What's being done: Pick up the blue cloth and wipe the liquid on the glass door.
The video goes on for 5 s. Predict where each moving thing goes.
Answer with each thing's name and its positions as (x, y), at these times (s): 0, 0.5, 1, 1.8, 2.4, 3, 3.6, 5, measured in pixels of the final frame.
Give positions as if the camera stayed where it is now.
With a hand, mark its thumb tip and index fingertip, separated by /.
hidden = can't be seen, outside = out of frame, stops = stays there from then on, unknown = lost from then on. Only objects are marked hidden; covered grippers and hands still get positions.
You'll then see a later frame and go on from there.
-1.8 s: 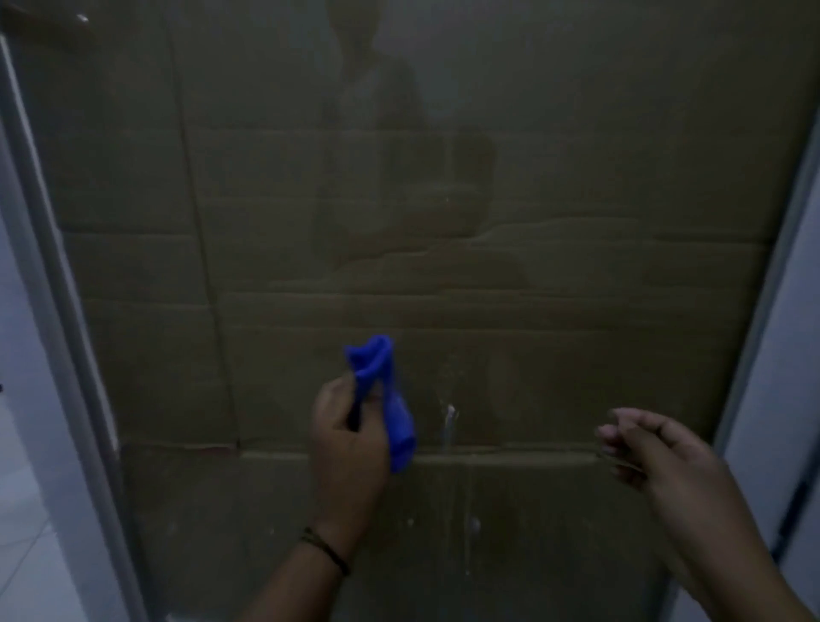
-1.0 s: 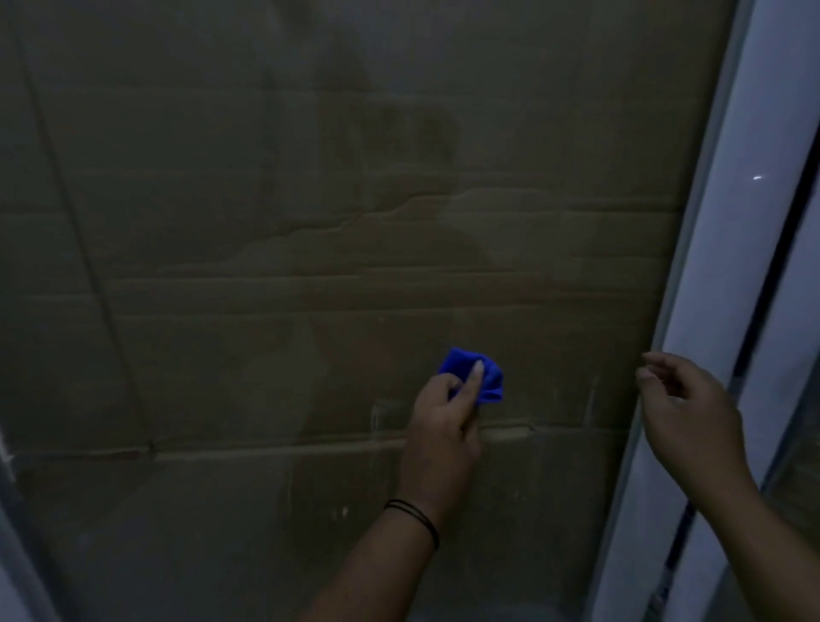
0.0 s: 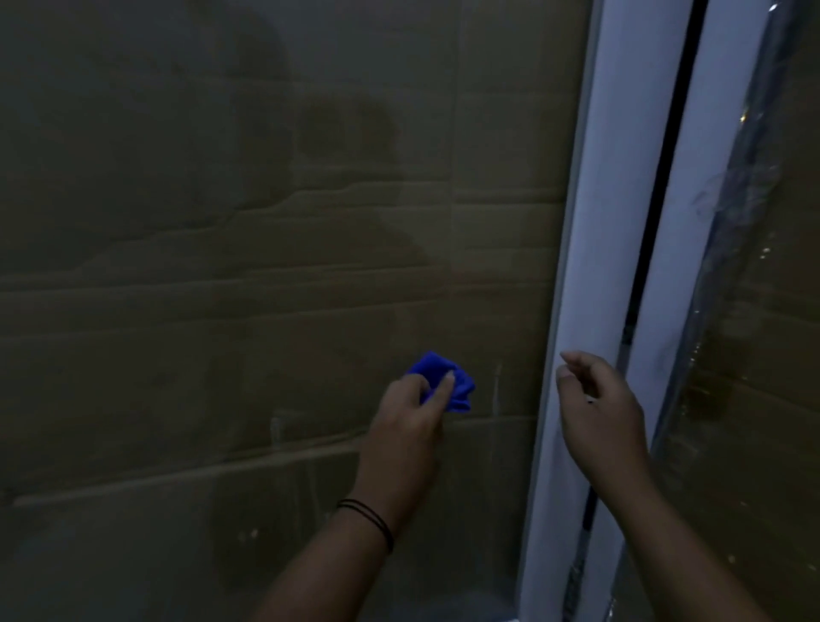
blue cloth: (442, 381) (453, 266) (509, 432) (473, 576) outside (374, 614) outside outside
left hand: (432, 421)/(446, 379) (442, 295)/(453, 258) (511, 472)/(520, 458) (468, 522)/(495, 507) (418, 564)/(443, 556) (385, 565)/(391, 552) (365, 579)/(367, 555) (346, 578)/(377, 563)
right hand: (565, 366)/(560, 349) (578, 377)/(575, 358) (592, 404)/(588, 383) (495, 558)/(493, 540) (423, 615)/(422, 574) (387, 576)/(396, 567) (442, 585)/(408, 556) (381, 607)/(372, 575)

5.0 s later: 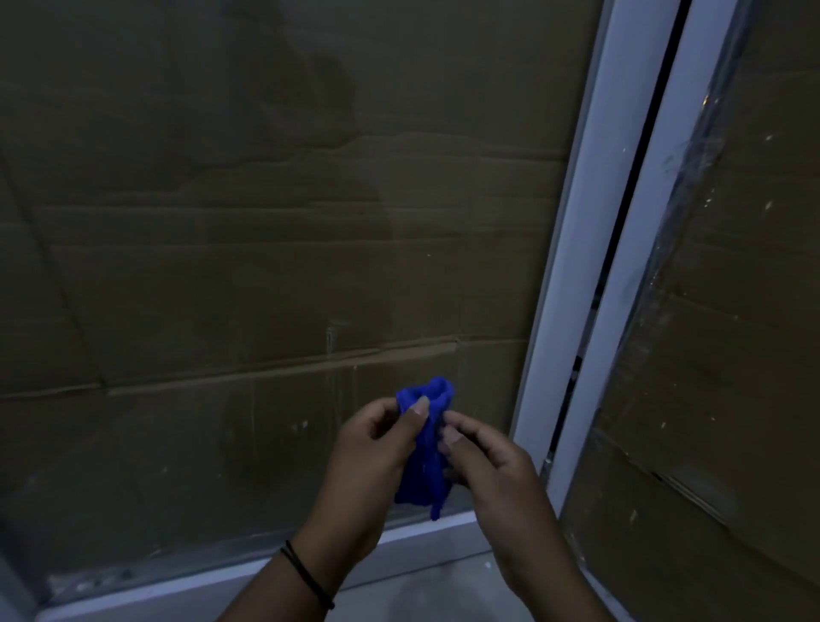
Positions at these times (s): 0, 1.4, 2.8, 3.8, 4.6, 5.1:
blue cloth: (424, 446) (468, 455) (232, 380) (277, 375) (351, 332) (41, 436)
left hand: (425, 403)/(438, 403) (443, 419)/(470, 409) (169, 360)/(172, 342) (105, 394)/(115, 375) (10, 408)/(11, 382) outside
right hand: (445, 425)/(437, 408) (479, 419)/(459, 405) (250, 379)/(231, 354) (271, 395)/(266, 383) (353, 349)/(359, 320) (44, 442)/(33, 441)

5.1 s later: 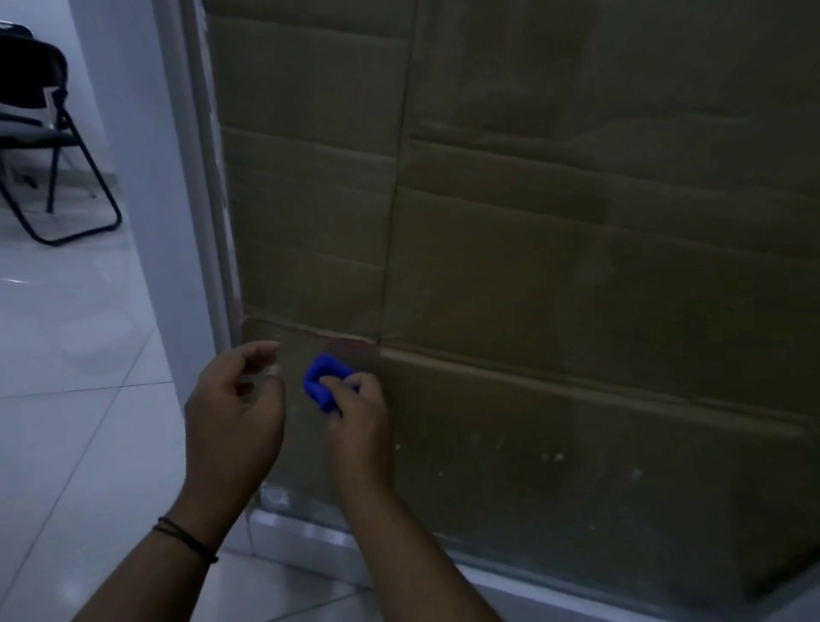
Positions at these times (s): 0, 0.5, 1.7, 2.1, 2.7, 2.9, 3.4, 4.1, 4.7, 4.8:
blue cloth: (328, 381) (533, 388) (310, 502) (243, 330) (237, 432) (267, 407) (298, 428) (524, 465) (476, 441) (519, 451)
left hand: (273, 369)/(280, 346) (259, 368)/(263, 348) (311, 478)/(313, 457) (242, 360)/(247, 349) (253, 437)/(251, 443) (273, 438)/(280, 425) (308, 437)/(314, 438) (505, 493)/(519, 466) (468, 477)/(479, 461) (510, 488)/(523, 468)
right hand: (327, 388)/(323, 386) (533, 397)/(548, 364) (325, 450)/(316, 435) (391, 466)/(370, 459) (459, 472)/(439, 460) (467, 478)/(447, 467) (503, 482)/(489, 471) (624, 526)/(619, 507) (724, 550)/(719, 533) (750, 560)/(745, 543)

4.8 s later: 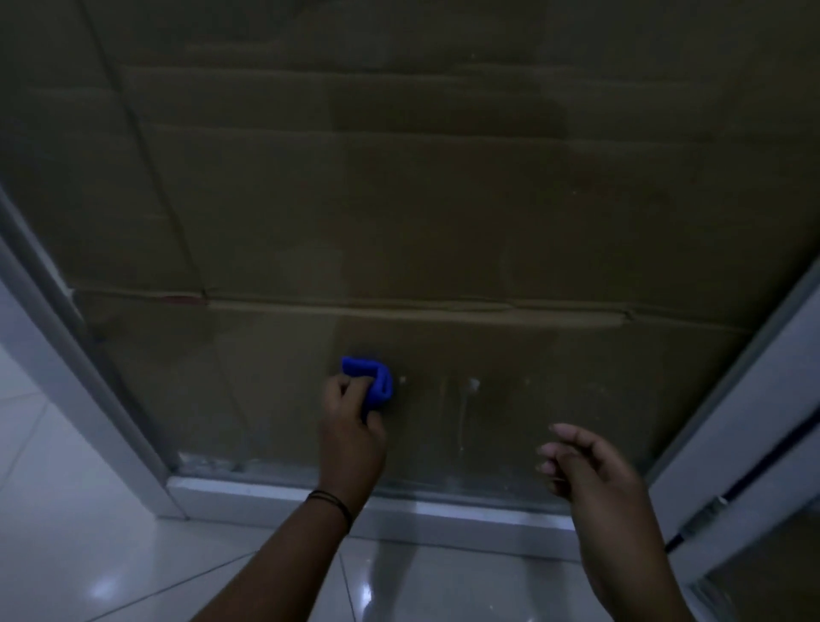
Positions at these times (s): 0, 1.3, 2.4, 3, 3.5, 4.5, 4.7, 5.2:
blue cloth: (370, 381) (596, 379) (721, 491) (698, 516) (674, 565) (604, 536) (598, 545) (616, 578)
left hand: (362, 417)/(373, 397) (580, 415)/(598, 397) (638, 455)/(644, 475) (666, 508)/(715, 516) (637, 516)/(678, 554) (623, 524)/(637, 480) (589, 499)/(599, 468) (596, 526)/(610, 496)
right hand: (557, 443)/(548, 428) (686, 512)/(682, 495) (714, 533)/(729, 524) (671, 562)/(673, 521) (689, 577)/(677, 539) (691, 527)/(653, 539) (665, 527)/(641, 551) (693, 530)/(660, 498)

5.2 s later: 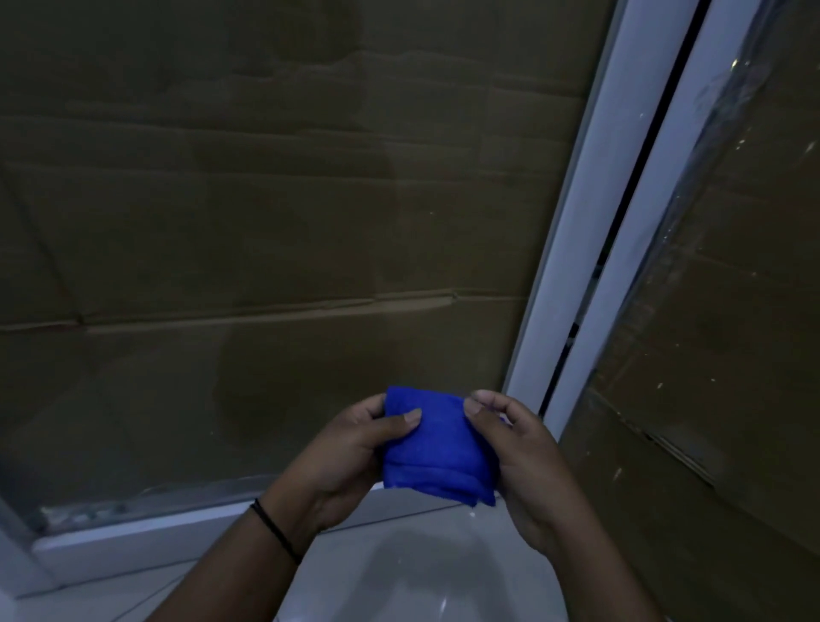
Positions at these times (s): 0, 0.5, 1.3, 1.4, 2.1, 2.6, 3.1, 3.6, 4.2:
blue cloth: (438, 445) (428, 441) (476, 440) (490, 428) (446, 364) (285, 378) (492, 399) (298, 413) (489, 418)
left hand: (422, 414)/(435, 403) (417, 428)/(425, 415) (456, 431)/(456, 430) (450, 431)/(443, 419) (290, 404)/(296, 396) (225, 413)/(230, 405) (241, 414)/(247, 402) (232, 423)/(237, 413) (245, 416)/(249, 404)
right hand: (468, 400)/(462, 395) (439, 437)/(434, 424) (475, 436)/(478, 422) (491, 424)/(503, 408) (445, 372)/(451, 351) (289, 378)/(284, 353) (497, 414)/(499, 394) (298, 428)/(294, 409) (496, 430)/(495, 412)

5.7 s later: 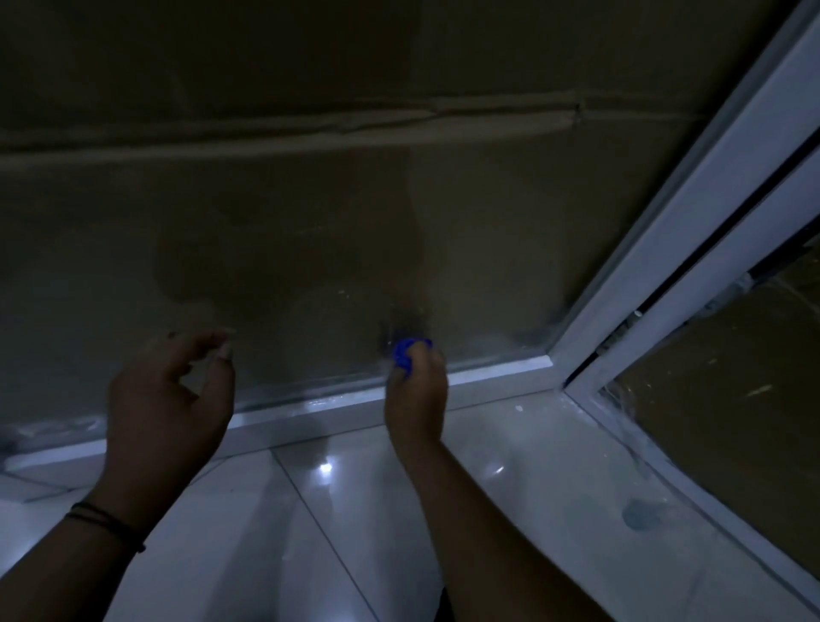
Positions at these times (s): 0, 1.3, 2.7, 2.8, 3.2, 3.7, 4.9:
blue cloth: (409, 353) (331, 369) outside outside outside outside (161, 365)
left hand: (224, 350)/(232, 337) (25, 411)/(33, 388) outside outside outside outside (169, 392)/(158, 380)
right hand: (404, 371)/(399, 361) (330, 373)/(330, 360) outside outside (33, 458)/(34, 475) (183, 428)/(177, 434) (400, 380)/(395, 377)

